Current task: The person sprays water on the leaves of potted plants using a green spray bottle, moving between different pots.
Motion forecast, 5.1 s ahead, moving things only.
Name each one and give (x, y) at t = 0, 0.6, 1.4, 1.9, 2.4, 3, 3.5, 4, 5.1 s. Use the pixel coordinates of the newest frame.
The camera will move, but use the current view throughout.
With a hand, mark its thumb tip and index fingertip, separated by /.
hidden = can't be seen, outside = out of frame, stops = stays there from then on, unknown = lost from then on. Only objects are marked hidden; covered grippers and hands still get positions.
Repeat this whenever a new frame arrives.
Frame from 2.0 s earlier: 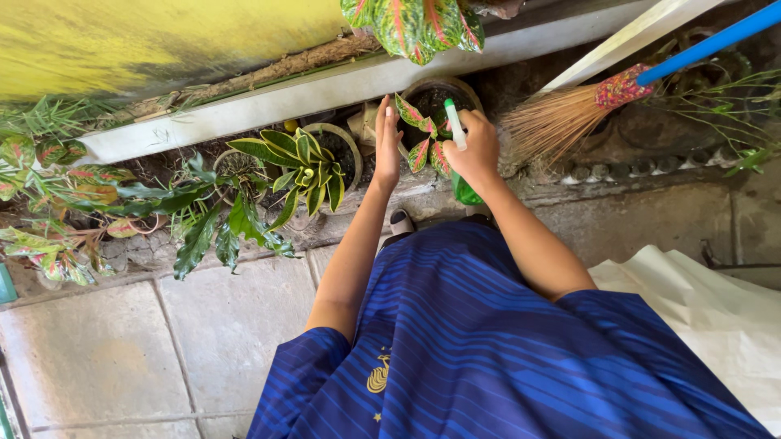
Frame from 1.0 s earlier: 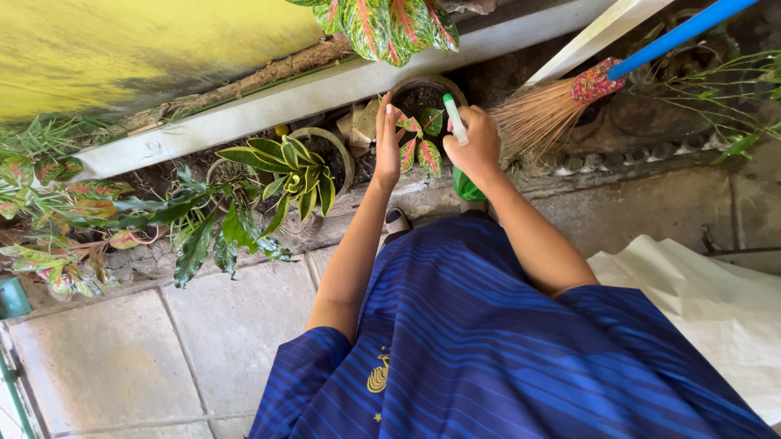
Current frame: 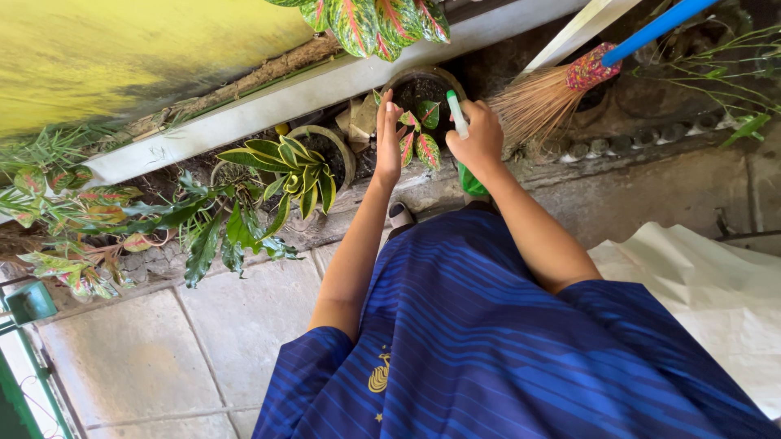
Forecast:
green spray bottle: (470, 178) (476, 186) (478, 165) (483, 157) (486, 151) (487, 143) (474, 142) (452, 135) (431, 130)
left hand: (387, 108)/(388, 91) (388, 109)/(390, 93) (392, 107)/(394, 90) (396, 102)/(396, 86) (407, 85)/(407, 66) (395, 31)/(393, 18) (370, 12)/outside (339, 27)/(340, 10) (317, 42)/(321, 24)
right hand: (458, 131)/(456, 119) (461, 137)/(461, 132) (472, 109)/(469, 104) (477, 97)/(474, 97) (477, 89)/(476, 90) (473, 87)/(472, 86) (454, 82)/(451, 82) (427, 83)/(424, 80) (402, 80)/(399, 74)

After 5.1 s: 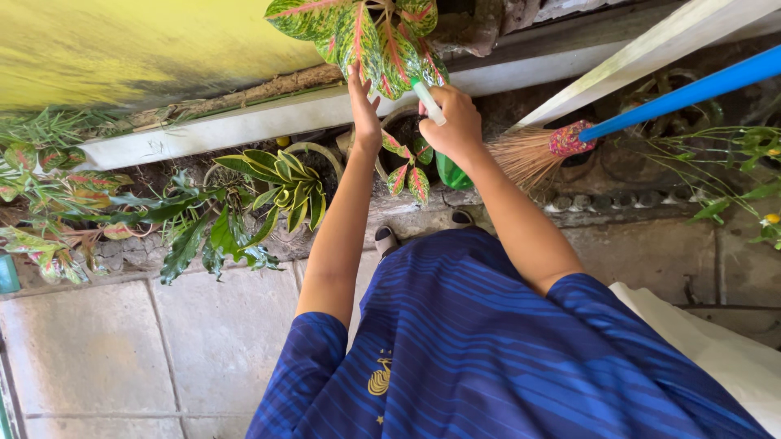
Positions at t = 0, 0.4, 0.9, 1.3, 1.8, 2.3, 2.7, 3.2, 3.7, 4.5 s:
green spray bottle: (450, 169) (450, 168) (467, 169) (486, 177) (499, 182) (500, 184) (503, 184) (526, 110) (532, 119) (514, 152)
left hand: (351, 75)/(354, 59) (352, 75)/(356, 60) (370, 73)/(376, 56) (397, 71)/(401, 55) (414, 71)/(419, 56) (421, 70)/(426, 55) (421, 70)/(426, 54) (419, 71)/(423, 55) (427, 69)/(429, 55) (434, 72)/(437, 59)
right hand: (429, 120)/(427, 114) (437, 114)/(434, 104) (456, 116)/(453, 108) (483, 123)/(479, 120) (497, 123)/(495, 127) (502, 129)/(498, 128) (497, 127)/(492, 126) (514, 71)/(518, 68) (521, 85)/(524, 74) (510, 100)/(508, 102)

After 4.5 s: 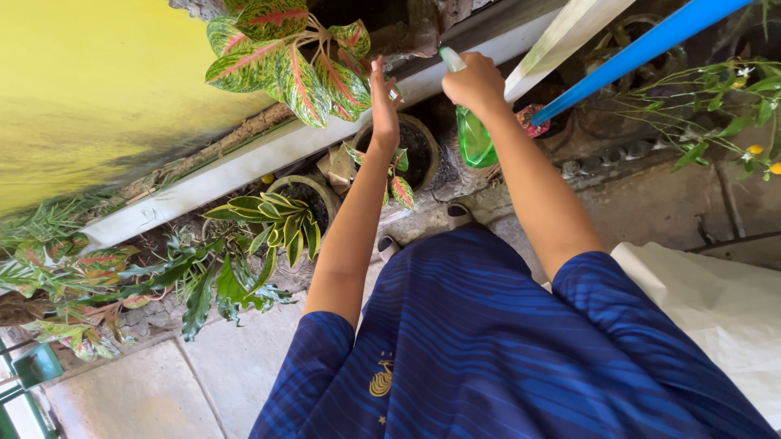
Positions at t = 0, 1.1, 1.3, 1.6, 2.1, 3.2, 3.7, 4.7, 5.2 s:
green spray bottle: (473, 132) (445, 157) (438, 160) (435, 169) (436, 218) (432, 309) (419, 334) (362, 355) (353, 346)
left hand: (373, 72)/(379, 56) (343, 97)/(351, 83) (336, 99)/(345, 83) (330, 114)/(338, 95) (334, 154)/(344, 135) (325, 279)/(342, 255) (310, 328)/(327, 302) (240, 349)/(261, 324) (225, 338)/(247, 315)
right hand: (456, 81)/(455, 83) (412, 104)/(408, 104) (408, 110)/(402, 107) (406, 118)/(403, 116) (413, 168)/(408, 162) (435, 279)/(430, 265) (418, 307)/(403, 294) (335, 325)/(327, 320) (325, 313)/(322, 309)

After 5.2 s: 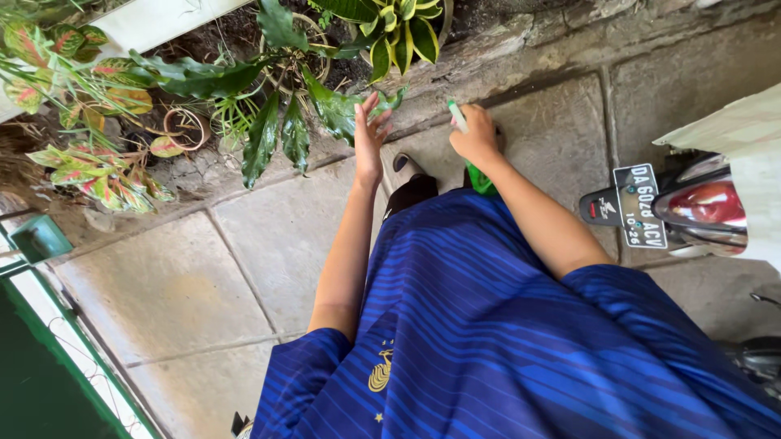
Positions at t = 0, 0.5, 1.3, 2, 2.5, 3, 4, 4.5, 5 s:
green spray bottle: (477, 177) (461, 188) (458, 187) (458, 183) (455, 182) (454, 177) (459, 175) stops
left hand: (356, 108)/(375, 93) (366, 103)/(383, 93) (372, 103)/(389, 93) (376, 108)/(392, 99) (380, 106)/(395, 98) (382, 110)/(397, 102) stops
right hand: (458, 129)/(457, 122) (448, 141)/(447, 133) (440, 140)/(441, 133) (443, 135)/(443, 127) (439, 135)/(438, 130) (436, 129)/(437, 123) (440, 129)/(440, 123) (439, 123)/(437, 117) (444, 123)/(443, 119)

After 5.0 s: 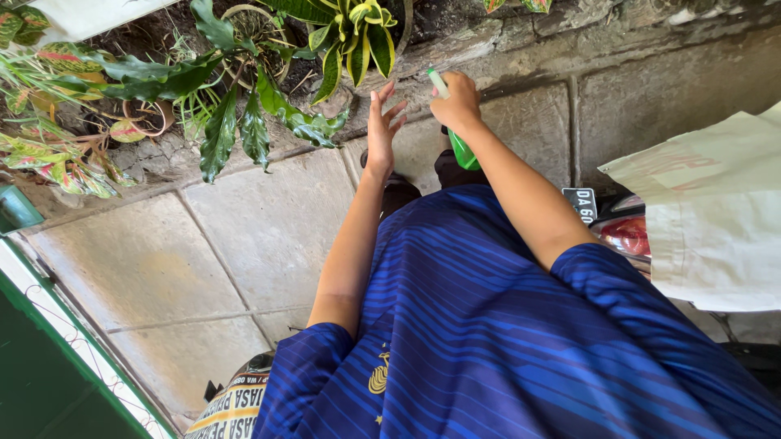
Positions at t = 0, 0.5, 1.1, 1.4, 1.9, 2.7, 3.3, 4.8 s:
green spray bottle: (463, 149) (456, 135) (472, 121) (479, 145) (471, 143) (471, 129) (469, 141) (456, 142)
left hand: (372, 95)/(391, 83) (373, 93)/(393, 80) (375, 90)/(395, 78) (374, 90)/(394, 78) (377, 89)/(396, 77) (368, 97)/(389, 81) (345, 108)/(367, 91) (343, 101)/(367, 84)
right hand: (440, 99)/(439, 94) (439, 89)/(433, 77) (454, 89)/(448, 80) (464, 102)/(462, 97) (455, 100)/(451, 90) (433, 112)/(428, 97) (426, 121)/(424, 113) (420, 111)/(416, 96)

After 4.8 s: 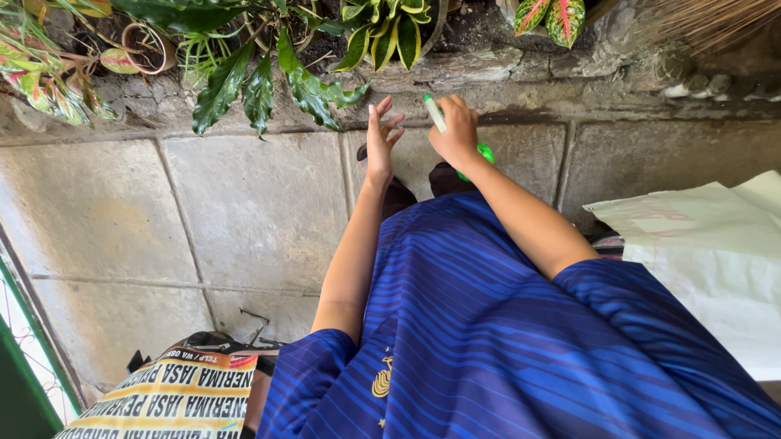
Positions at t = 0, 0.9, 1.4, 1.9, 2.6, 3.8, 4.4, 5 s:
green spray bottle: (473, 155) (463, 169) (451, 164) (442, 147) (434, 140) (440, 155) (440, 154) (455, 157)
left hand: (370, 110)/(389, 98) (378, 106)/(397, 95) (358, 118)/(373, 105) (354, 122)/(365, 107) (354, 119)/(367, 105) (355, 115)/(369, 102) (354, 118)/(368, 103) (366, 110)/(381, 98)
right hand: (441, 125)/(438, 110) (435, 127)/(439, 110) (427, 116)/(430, 112) (400, 109)/(415, 94) (402, 95)/(415, 87) (407, 112)/(411, 108) (398, 117)/(408, 112) (417, 113)/(425, 110)

